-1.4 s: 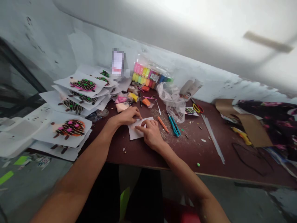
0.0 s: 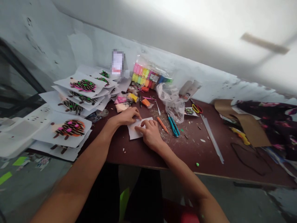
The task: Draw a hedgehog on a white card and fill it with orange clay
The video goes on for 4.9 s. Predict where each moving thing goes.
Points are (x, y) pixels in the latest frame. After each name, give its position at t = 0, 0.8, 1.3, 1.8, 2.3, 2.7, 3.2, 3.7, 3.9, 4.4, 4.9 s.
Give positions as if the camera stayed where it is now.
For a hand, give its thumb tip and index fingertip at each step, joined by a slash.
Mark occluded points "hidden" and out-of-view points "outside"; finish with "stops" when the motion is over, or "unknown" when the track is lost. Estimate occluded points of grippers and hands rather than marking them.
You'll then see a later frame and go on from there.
left hand: (135, 120)/(140, 120) (135, 120)/(141, 120) (135, 120)/(141, 120) (134, 120)/(140, 120) (135, 120)/(139, 120) (135, 120)/(140, 120) (135, 120)/(139, 120) (134, 119)/(141, 117) (134, 115)/(140, 114) (134, 111)/(138, 111) (138, 112)/(142, 112)
right hand: (141, 130)/(134, 128) (145, 127)/(137, 126) (144, 128)/(136, 126) (140, 130)/(132, 128) (137, 130)/(130, 128) (137, 131)/(129, 128) (137, 129)/(130, 128) (149, 121)/(141, 121) (153, 120)/(147, 117) (150, 120)/(147, 121) (153, 119)/(151, 120)

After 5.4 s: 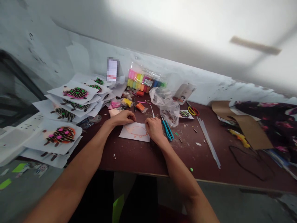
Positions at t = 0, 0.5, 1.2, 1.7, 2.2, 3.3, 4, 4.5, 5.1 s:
right hand: (146, 122)/(145, 124) (143, 122)/(140, 122) (127, 134)/(127, 131) (127, 132)/(126, 129) (125, 133)/(125, 130) (133, 126)/(133, 124) (145, 121)/(147, 119) (148, 120)/(150, 116) (155, 118)/(159, 117)

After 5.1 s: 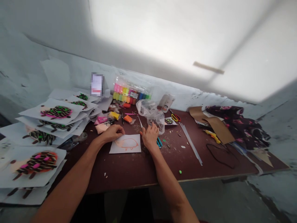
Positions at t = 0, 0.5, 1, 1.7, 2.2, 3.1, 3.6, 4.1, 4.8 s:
right hand: (143, 127)/(146, 126) (140, 124)/(143, 123) (142, 122)/(143, 120) (136, 122)/(137, 120) (134, 124)/(136, 122) (129, 128)/(126, 127) (121, 136)/(120, 139) (117, 141)/(118, 142) (121, 143)/(118, 141)

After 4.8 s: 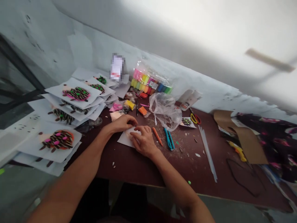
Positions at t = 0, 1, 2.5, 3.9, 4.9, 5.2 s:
right hand: (133, 137)/(129, 134) (126, 139)/(124, 134) (128, 138)/(125, 133) (126, 141)/(125, 135) (122, 140)/(125, 133) (122, 141)/(124, 134)

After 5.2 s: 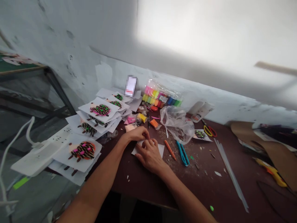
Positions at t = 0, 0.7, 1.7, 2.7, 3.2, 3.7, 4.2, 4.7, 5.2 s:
right hand: (135, 153)/(136, 146) (140, 150)/(137, 145) (140, 149)/(138, 144) (140, 150)/(138, 147) (143, 150)/(140, 147) (143, 149)/(140, 146) (138, 152)/(138, 148) (142, 151)/(140, 148) (144, 152)/(142, 150)

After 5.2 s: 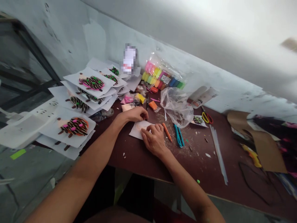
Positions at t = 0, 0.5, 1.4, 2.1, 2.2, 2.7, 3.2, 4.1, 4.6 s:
white card with hedgehog outline: (144, 131) (144, 131) (144, 131) (150, 128) stops
right hand: (142, 133)/(140, 131) (145, 129)/(143, 128) (147, 129)/(147, 132) (149, 133)/(146, 130) (147, 134)/(144, 131) (143, 136)/(141, 130) (146, 133)/(143, 128) (155, 131)/(151, 130) (146, 138)/(144, 136)

